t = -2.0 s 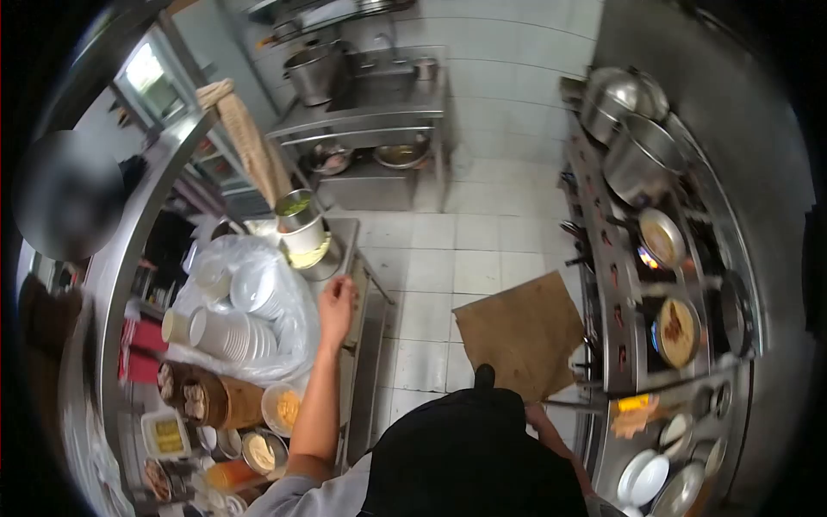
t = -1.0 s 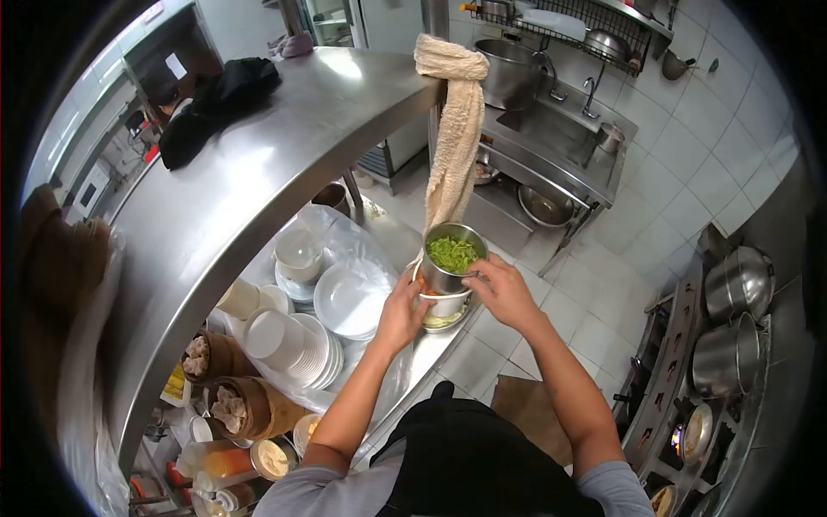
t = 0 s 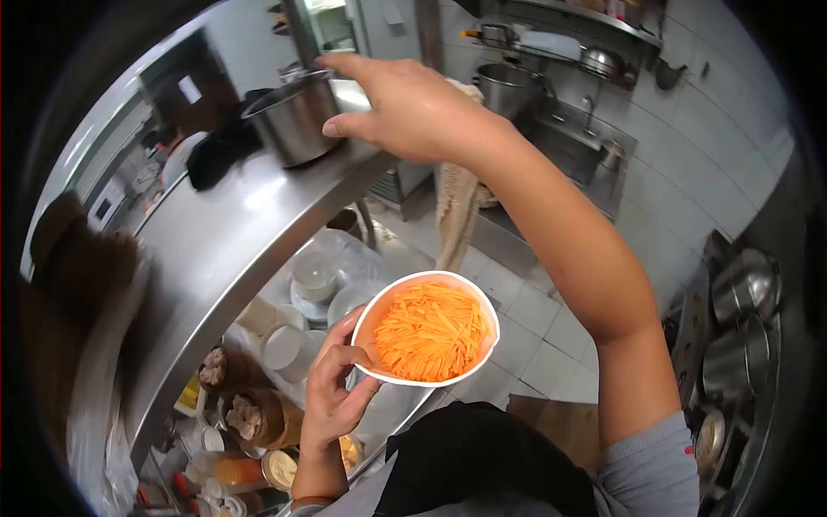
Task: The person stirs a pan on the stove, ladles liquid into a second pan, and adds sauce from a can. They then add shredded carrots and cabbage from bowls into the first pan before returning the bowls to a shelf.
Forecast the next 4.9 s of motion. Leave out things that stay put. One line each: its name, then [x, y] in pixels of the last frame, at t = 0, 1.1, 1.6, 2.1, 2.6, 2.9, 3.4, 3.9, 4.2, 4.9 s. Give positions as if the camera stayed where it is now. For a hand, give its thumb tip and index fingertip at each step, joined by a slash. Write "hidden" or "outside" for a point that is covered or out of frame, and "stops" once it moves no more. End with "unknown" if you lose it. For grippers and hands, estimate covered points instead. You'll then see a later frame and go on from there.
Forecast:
white tub of shredded carrots: [426, 328] [643, 459] [657, 477] [663, 494] [672, 508] [677, 510] [678, 472] [679, 466] [681, 463] [679, 379]
handful of shredded carrots: hidden hidden hidden hidden hidden outside [674, 514] [669, 516] stops
left hand: [383, 374]/[371, 363] [662, 443]/[657, 451] [679, 460]/[669, 472] [686, 480]/[674, 490] [696, 490]/[682, 503] [700, 489]/[688, 501] [698, 452]/[689, 465] [701, 445]/[691, 460] [703, 443]/[693, 457] [691, 353]/[688, 358]
right hand: [345, 125]/[353, 88] [655, 483]/[673, 467] [662, 484]/[678, 469] [672, 496]/[685, 487] [692, 511]/[700, 506] outside [670, 515]/outside outside outside [702, 458]/[702, 454]

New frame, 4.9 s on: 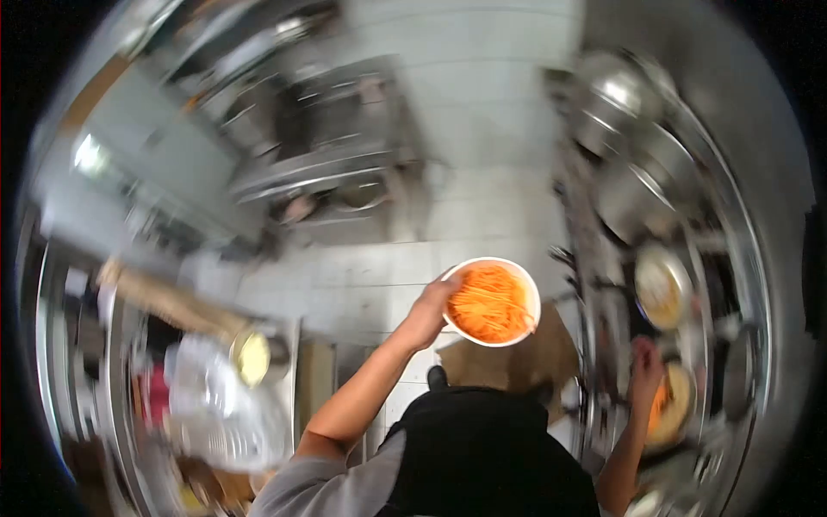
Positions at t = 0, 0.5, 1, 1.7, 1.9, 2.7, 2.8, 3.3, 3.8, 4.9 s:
white tub of shredded carrots: [491, 302] [110, 384] [96, 417] stops
steel pot of cabbage: [257, 358] [257, 358] [257, 358] [266, 358] [283, 354] [505, 349] [529, 357] [622, 376] [665, 389] [621, 357]
handful of cabbage: hidden hidden hidden hidden hidden hidden hidden [634, 372] [715, 406] [676, 407]
left hand: [457, 279]/[476, 276] [88, 414]/[98, 405] [87, 442]/[92, 443] [263, 383]/[271, 383] [273, 381]/[283, 382] [470, 346]/[466, 357] [497, 350]/[494, 361] [610, 365]/[606, 372] [658, 370]/[653, 377] [617, 346]/[612, 354]
right hand: [638, 354]/[638, 346] [408, 376]/[400, 365] [400, 377]/[395, 367] [382, 375]/[377, 357] [312, 376]/[298, 350] [486, 371]/[508, 339] [514, 375]/[537, 348] [620, 391]/[642, 376] [701, 411]/[710, 404] [671, 426]/[680, 418]

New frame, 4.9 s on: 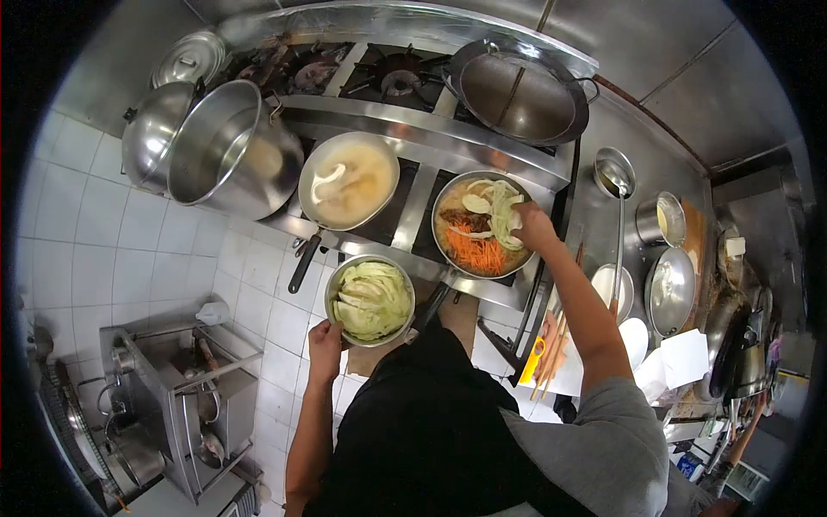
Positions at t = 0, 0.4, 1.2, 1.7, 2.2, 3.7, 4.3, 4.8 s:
steel pot of cabbage: [370, 300] [370, 305] [351, 323] [345, 335] [323, 359] hidden hidden hidden
left hand: [340, 323]/[350, 326] [339, 327]/[350, 329] [323, 349]/[334, 348] [318, 362]/[329, 360] [299, 390]/[311, 390] unknown
right hand: [518, 229]/[516, 211] [506, 232]/[518, 212] [488, 192]/[486, 180] [476, 196]/[469, 181] [487, 190]/[481, 172] unknown

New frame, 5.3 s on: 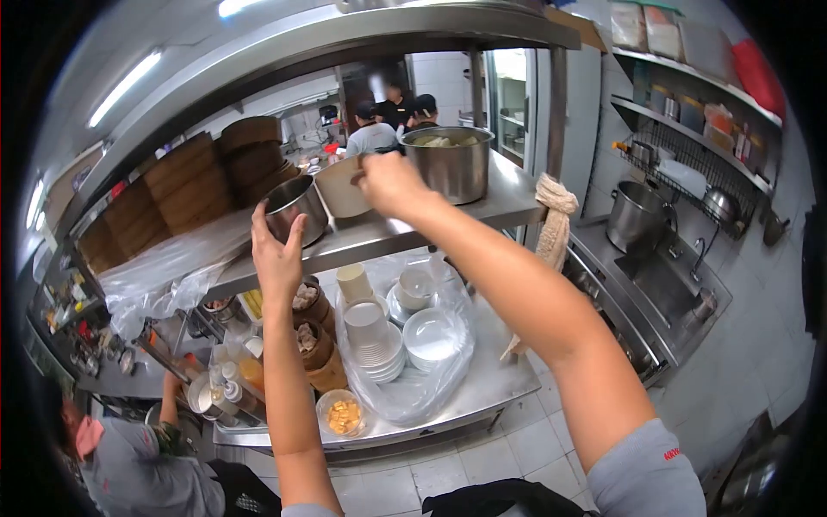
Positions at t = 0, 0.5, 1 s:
small steel pot of chopped greens: [295, 212] [324, 204] [351, 201]
white tub of shredded carrots: [344, 189] [441, 117] [507, 146]
left hand: [299, 216]/[265, 204] [328, 207]/[300, 192] [319, 216]/[297, 192]
right hand: [360, 180]/[370, 173] [464, 110]/[472, 105] [525, 187]/[526, 160]

